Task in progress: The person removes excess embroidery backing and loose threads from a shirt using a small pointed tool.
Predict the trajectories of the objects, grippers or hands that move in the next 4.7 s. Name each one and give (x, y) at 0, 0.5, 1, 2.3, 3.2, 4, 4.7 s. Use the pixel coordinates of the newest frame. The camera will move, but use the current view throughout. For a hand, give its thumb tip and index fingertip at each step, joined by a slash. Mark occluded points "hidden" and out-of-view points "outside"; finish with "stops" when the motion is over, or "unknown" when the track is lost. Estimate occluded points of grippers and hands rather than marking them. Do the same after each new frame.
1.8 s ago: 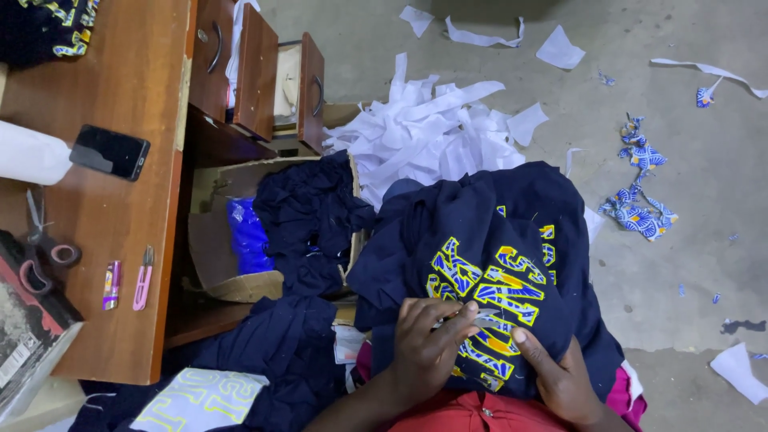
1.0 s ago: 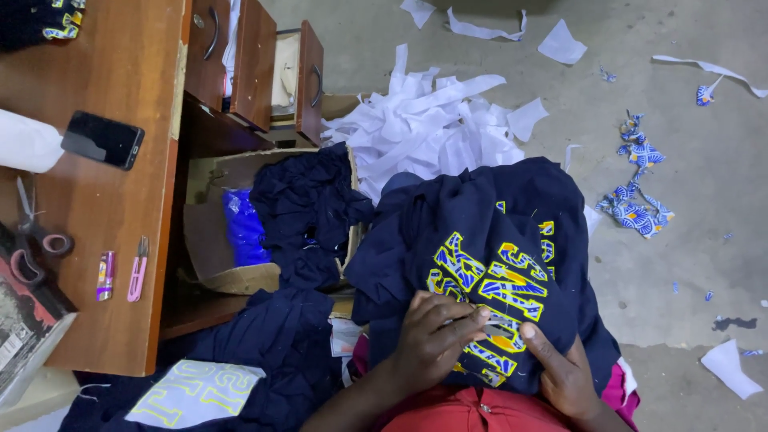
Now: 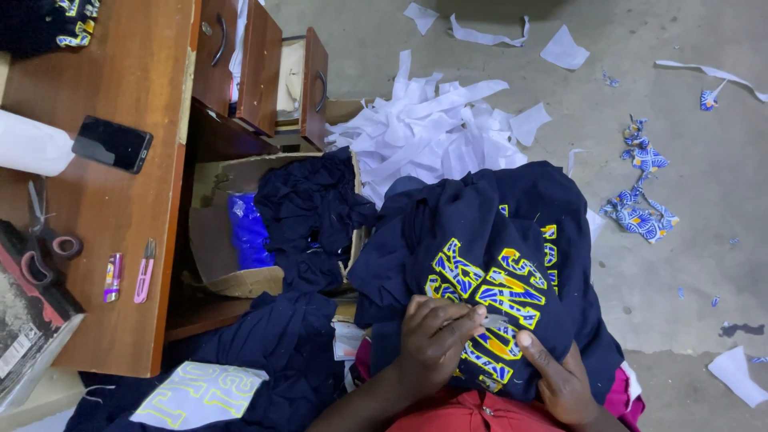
small metal thread snips: (485, 320) (476, 321) (477, 314) (497, 336) (504, 342) (477, 332) (465, 319)
left hand: (480, 325)/(484, 308) (475, 326)/(475, 309) (479, 327)/(480, 307) (495, 348)/(497, 322) (504, 350)/(505, 336) (485, 345)/(479, 324) (467, 332)/(463, 313)
right hand: (524, 345)/(513, 323) (522, 354)/(511, 328) (513, 347)/(499, 320) (542, 330)/(533, 298) (548, 345)/(533, 306) (515, 335)/(509, 302) (530, 331)/(518, 307)

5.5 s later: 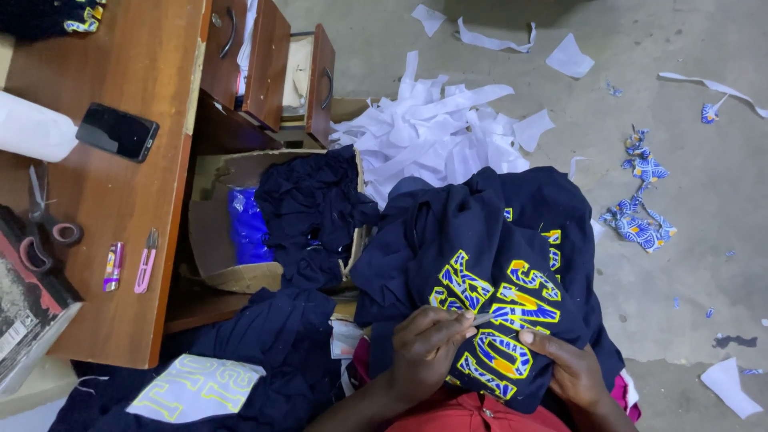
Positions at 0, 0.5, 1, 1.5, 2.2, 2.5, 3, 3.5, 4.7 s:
small metal thread snips: (472, 322) (478, 320) (482, 319) (483, 324) (478, 324) (482, 320) (489, 319) stops
left hand: (471, 330)/(471, 315) (478, 332)/(474, 316) (479, 328)/(481, 314) (480, 337)/(480, 320) (479, 334)/(477, 319) (482, 331)/(483, 315) (490, 331)/(488, 312) (488, 332)/(491, 315) (481, 333)/(490, 317)
right hand: (526, 336)/(519, 310) (513, 340)/(510, 313) stops

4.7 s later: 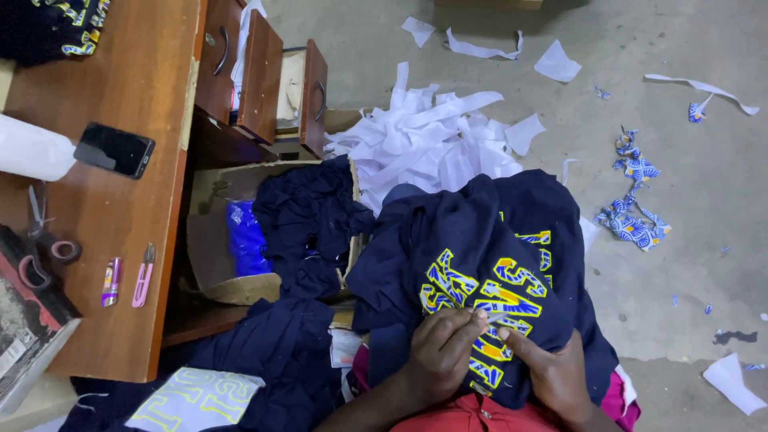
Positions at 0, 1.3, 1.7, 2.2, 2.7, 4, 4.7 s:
small metal thread snips: (485, 319) (486, 324) (493, 337) (490, 327) (484, 327) (461, 310) (472, 321)
left hand: (475, 332)/(483, 316) (483, 335)/(486, 317) (495, 344)/(493, 324) (495, 340)/(489, 314) (489, 337)/(482, 316) (466, 326)/(462, 302) (469, 335)/(469, 321)
right hand: (503, 340)/(501, 316) (531, 323)/(512, 311) (530, 336)/(518, 306) (502, 334)/(507, 308) (500, 331)/(506, 314) (513, 352)/(507, 348) (508, 330)/(507, 306)

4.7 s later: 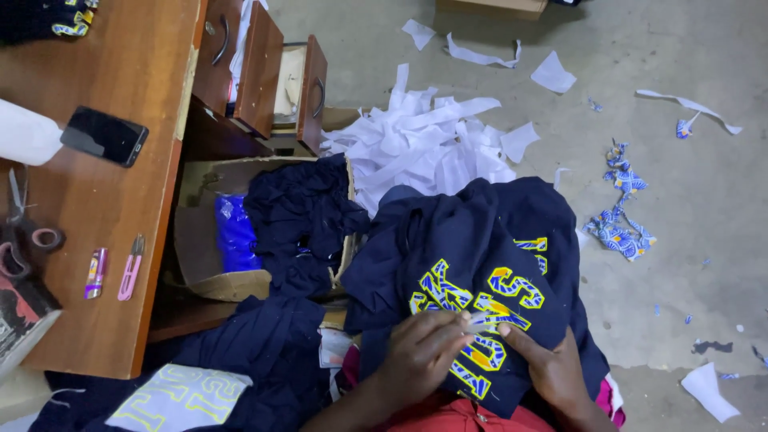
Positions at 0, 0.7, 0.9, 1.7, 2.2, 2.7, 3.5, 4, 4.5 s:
left hand: (467, 338)/(468, 324) (463, 339)/(472, 324) (461, 337)/(467, 320) (461, 336)/(463, 325) (465, 328)/(460, 308) (474, 332)/(468, 315) (476, 330)/(468, 308) (463, 330)/(456, 314) (464, 328)/(457, 316)
right hand: (504, 333)/(503, 309) (502, 339)/(501, 316) (503, 339)/(500, 317) (501, 339)/(503, 320) (504, 339)/(507, 318) (496, 340)/(506, 324) (500, 339)/(507, 321) (512, 357)/(506, 313) (510, 360)/(510, 311)

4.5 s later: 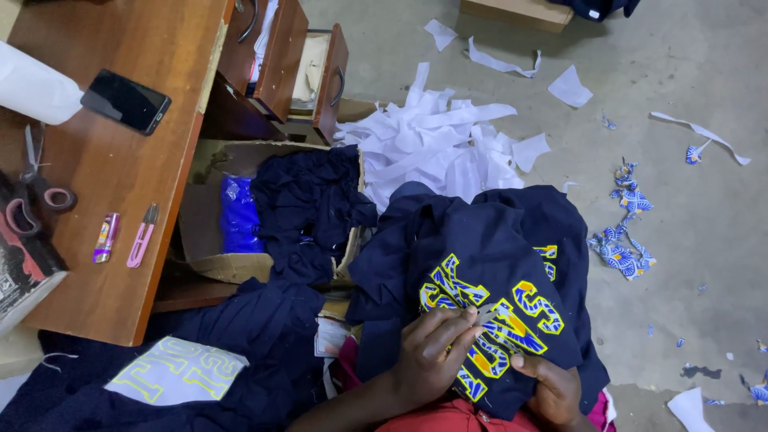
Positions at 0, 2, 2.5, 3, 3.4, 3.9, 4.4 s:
small metal thread snips: (476, 318) (486, 331) stops
left hand: (477, 329)/(472, 317) (476, 342)/(497, 331) (477, 342)/(487, 328) stops

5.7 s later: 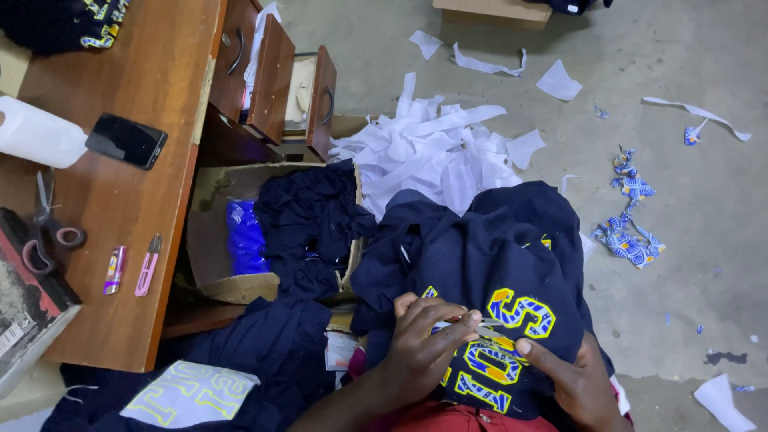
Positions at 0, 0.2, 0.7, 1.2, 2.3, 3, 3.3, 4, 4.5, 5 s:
small metal thread snips: (475, 324) (480, 327) (479, 324) (490, 344) (486, 328) (467, 323) (476, 318) (459, 310) (487, 328) (493, 307)
left hand: (471, 336)/(480, 318) (471, 335)/(480, 318) (479, 338)/(482, 315) (489, 355)/(498, 338) (486, 335)/(487, 320) (464, 336)/(471, 318) (463, 321)/(479, 313) (455, 324)/(463, 302) (486, 341)/(485, 318) (491, 323)/(495, 302)
right hand: (521, 345)/(519, 315) (516, 352)/(512, 332) (537, 333)/(516, 311) (545, 325)/(516, 316) (528, 337)/(513, 315) (532, 342)/(517, 311) (528, 345)/(513, 318) (529, 346)/(518, 312) (512, 350)/(504, 338) (521, 342)/(523, 338)

